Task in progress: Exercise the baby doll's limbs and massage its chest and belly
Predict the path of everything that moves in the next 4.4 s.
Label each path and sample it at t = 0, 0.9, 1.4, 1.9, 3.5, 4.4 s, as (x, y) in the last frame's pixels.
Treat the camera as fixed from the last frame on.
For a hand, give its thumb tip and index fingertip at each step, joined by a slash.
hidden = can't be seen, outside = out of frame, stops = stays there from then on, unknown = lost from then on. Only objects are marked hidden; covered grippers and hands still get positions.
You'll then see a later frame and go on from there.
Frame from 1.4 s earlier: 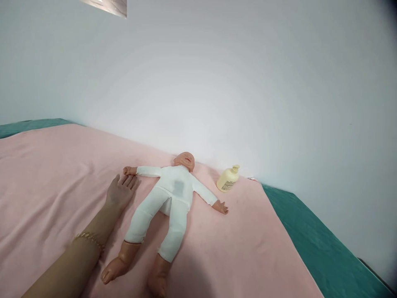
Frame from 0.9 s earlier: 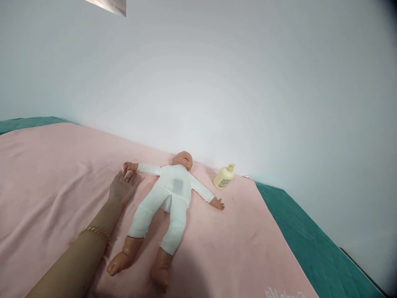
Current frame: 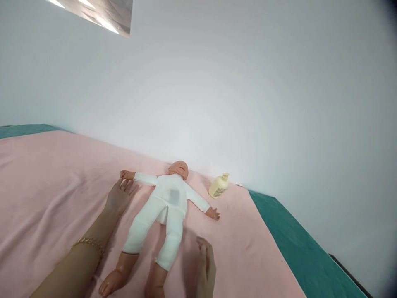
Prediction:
baby doll in white clothes: (167, 203) (167, 203) (167, 203) (166, 202) (167, 197) (167, 193)
left hand: (122, 180)/(124, 177) (124, 180)/(128, 176) (124, 179)/(126, 176) (124, 181)/(126, 177) (160, 182)/(160, 176) (146, 173)/(146, 169)
right hand: (203, 234)/(202, 227) (183, 188)/(185, 183) (172, 282)/(175, 249) (172, 281)/(174, 248) unknown

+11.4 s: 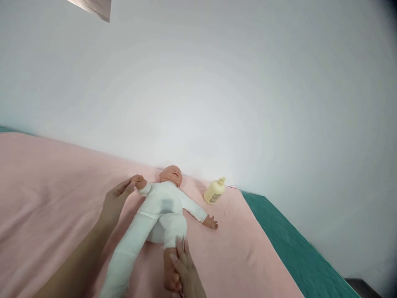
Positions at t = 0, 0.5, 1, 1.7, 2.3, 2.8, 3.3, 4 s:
left hand: (136, 181)/(139, 179) (104, 189)/(109, 189) (113, 181)/(118, 180) (158, 205)/(159, 193) (140, 186)/(139, 180) unknown

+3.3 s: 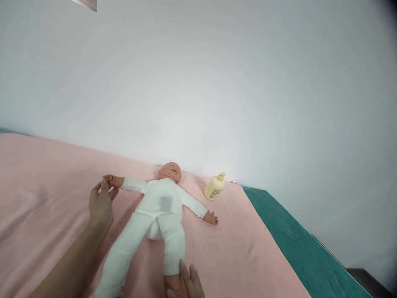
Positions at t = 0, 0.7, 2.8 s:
left hand: (104, 181)/(109, 179) (154, 200)/(155, 189) (131, 178)/(135, 177)
right hand: (171, 286)/(165, 277) (188, 251)/(179, 232) (178, 268)/(168, 250)

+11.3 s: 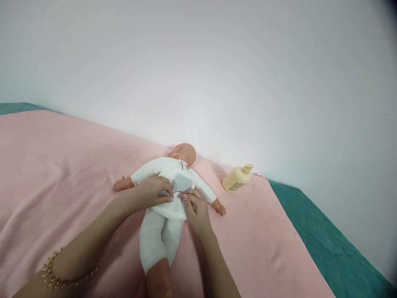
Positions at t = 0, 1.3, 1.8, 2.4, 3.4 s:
left hand: (170, 199)/(171, 200) (175, 188)/(174, 193) (176, 180)/(180, 178) (179, 189)/(181, 178) (177, 191)/(180, 172)
right hand: (185, 196)/(177, 197) (186, 196)/(179, 194) (194, 185)/(189, 181) (187, 173)/(182, 183) (186, 176)/(179, 175)

